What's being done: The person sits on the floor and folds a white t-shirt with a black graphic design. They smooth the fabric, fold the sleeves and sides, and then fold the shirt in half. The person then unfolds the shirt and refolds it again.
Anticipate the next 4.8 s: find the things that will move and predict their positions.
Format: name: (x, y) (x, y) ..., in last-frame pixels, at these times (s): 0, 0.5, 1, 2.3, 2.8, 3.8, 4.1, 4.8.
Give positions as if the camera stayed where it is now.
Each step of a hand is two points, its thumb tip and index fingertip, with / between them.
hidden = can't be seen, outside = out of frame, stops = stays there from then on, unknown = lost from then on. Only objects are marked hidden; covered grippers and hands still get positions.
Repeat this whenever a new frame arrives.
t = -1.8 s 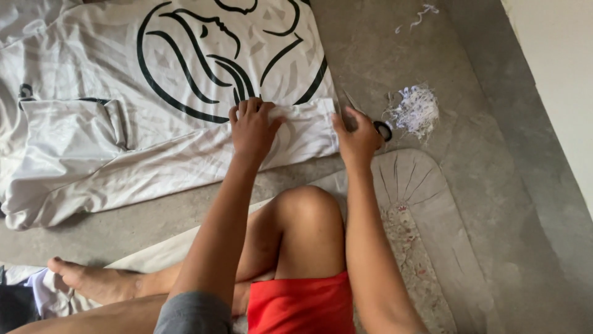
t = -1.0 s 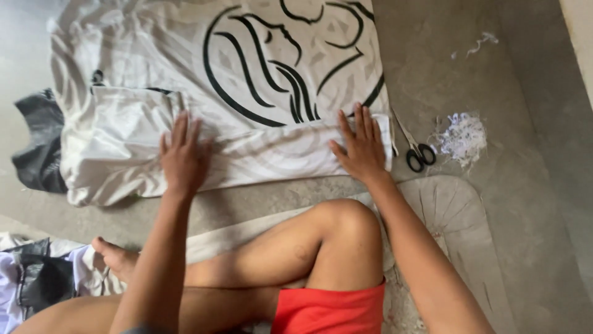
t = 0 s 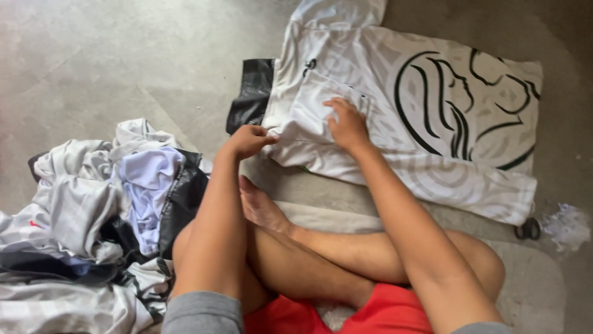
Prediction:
white t-shirt with black graphic: (394, 113) (372, 103) (368, 112) (382, 106) (372, 108) (379, 112) (380, 115) (373, 113)
left hand: (278, 141)/(269, 143) (264, 140)/(256, 147) (254, 162)/(247, 153) (295, 114)/(300, 126) (271, 98)/(295, 123) (281, 112)/(272, 97) (280, 117)/(272, 112) (330, 167)/(331, 135)
right hand: (329, 116)/(323, 104) (334, 70)/(339, 71) (282, 170)/(284, 159) (333, 100)/(345, 78) (313, 134)/(314, 137) (329, 145)/(331, 139) (340, 137)/(348, 130) (493, 178)/(512, 170)

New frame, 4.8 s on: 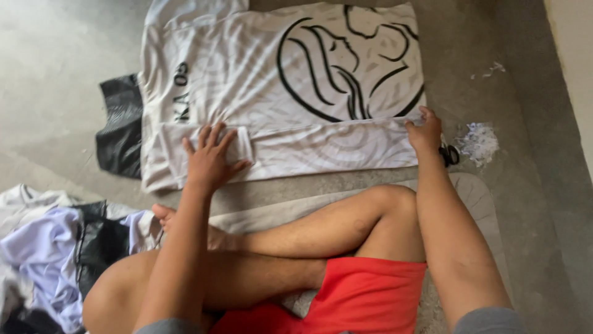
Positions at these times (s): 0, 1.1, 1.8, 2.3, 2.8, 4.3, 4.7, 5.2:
white t-shirt with black graphic: (274, 95) (272, 89) (274, 89) (277, 90) (281, 92) (278, 109) (277, 114) (273, 103)
left hand: (246, 165)/(235, 132) (271, 153)/(265, 146) (364, 169)/(362, 160) (363, 171)/(362, 161) (364, 170)/(362, 161) (244, 183)/(241, 180) (239, 168)/(227, 153) (203, 71)/(176, 46)
right hand: (407, 121)/(421, 107) (378, 134)/(377, 130) (426, 147)/(414, 162) (420, 154)/(424, 151) (416, 147)/(421, 139) (324, 176)/(325, 169) (314, 178)/(309, 164) (198, 65)/(184, 40)

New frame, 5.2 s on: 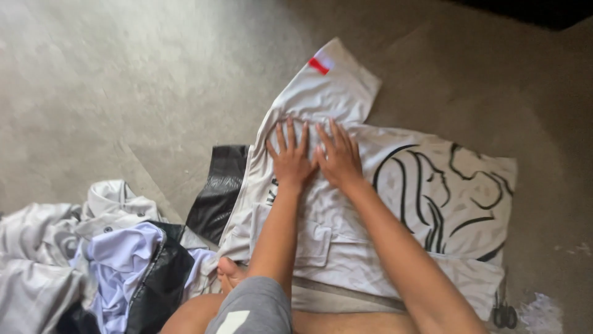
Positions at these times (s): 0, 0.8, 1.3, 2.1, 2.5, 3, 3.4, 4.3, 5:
white t-shirt with black graphic: (369, 212) (358, 202) (370, 214) (370, 212) (372, 235) (371, 229) (370, 227) (376, 235) (376, 229)
left hand: (316, 151)/(306, 124) (319, 145)/(303, 117) (316, 155)/(299, 131) (291, 157)/(289, 157) (275, 239)/(251, 227) (378, 210)/(382, 192) (378, 210)/(381, 189) (375, 225)/(373, 225) (328, 181)/(310, 153)
right hand: (318, 150)/(316, 126) (344, 107)/(351, 98) (333, 158)/(327, 156) (430, 148)/(430, 142) (421, 223)/(417, 211) (464, 181)/(479, 187) (497, 227)/(493, 228) (500, 246)/(508, 246) (477, 209)/(497, 198)

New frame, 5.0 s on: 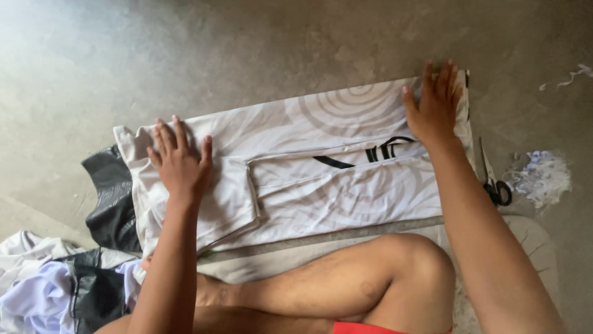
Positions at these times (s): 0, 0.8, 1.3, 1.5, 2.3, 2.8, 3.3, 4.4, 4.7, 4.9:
white t-shirt with black graphic: (292, 167) (286, 182) (281, 202) (279, 203) (271, 213) (264, 215) (263, 199) (264, 171) (271, 166) (272, 169)
left hand: (207, 138)/(174, 117) (166, 231)/(165, 233) (173, 237)/(154, 226) (177, 251)/(166, 243) (160, 233)/(162, 210) (143, 245)/(147, 209) (135, 186)/(145, 186) (199, 183)/(169, 152) (154, 167)/(146, 177) (157, 194)/(149, 198)
right hand: (407, 87)/(430, 62) (253, 218)/(257, 215) (249, 243)/(247, 223) (243, 251)/(239, 228) (245, 244)/(236, 221) (244, 212)/(242, 204) (225, 167)/(227, 165) (292, 150)/(295, 123) (235, 168)/(252, 161) (236, 166)/(248, 161)

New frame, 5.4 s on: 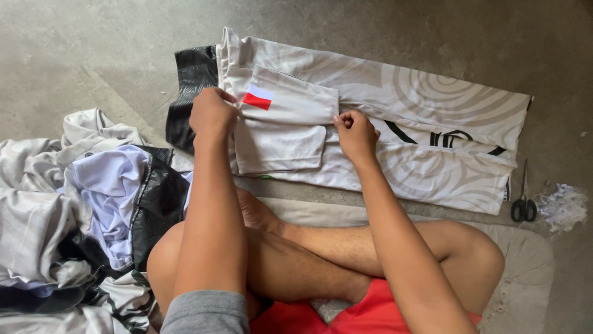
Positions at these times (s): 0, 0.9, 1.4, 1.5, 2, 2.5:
white t-shirt with black graphic: (366, 128) (344, 122) (345, 115) (344, 114) (350, 115) (352, 116)
left hand: (231, 114)/(233, 103) (285, 107)/(278, 77) (350, 150)/(352, 136) (351, 148)/(353, 135) (359, 148)/(366, 131) (472, 164)/(476, 136)
right hand: (334, 118)/(338, 122) (471, 135)/(493, 119) (486, 142)/(502, 136) (481, 160)/(490, 154) (487, 162)/(498, 159) (486, 160)/(496, 158)

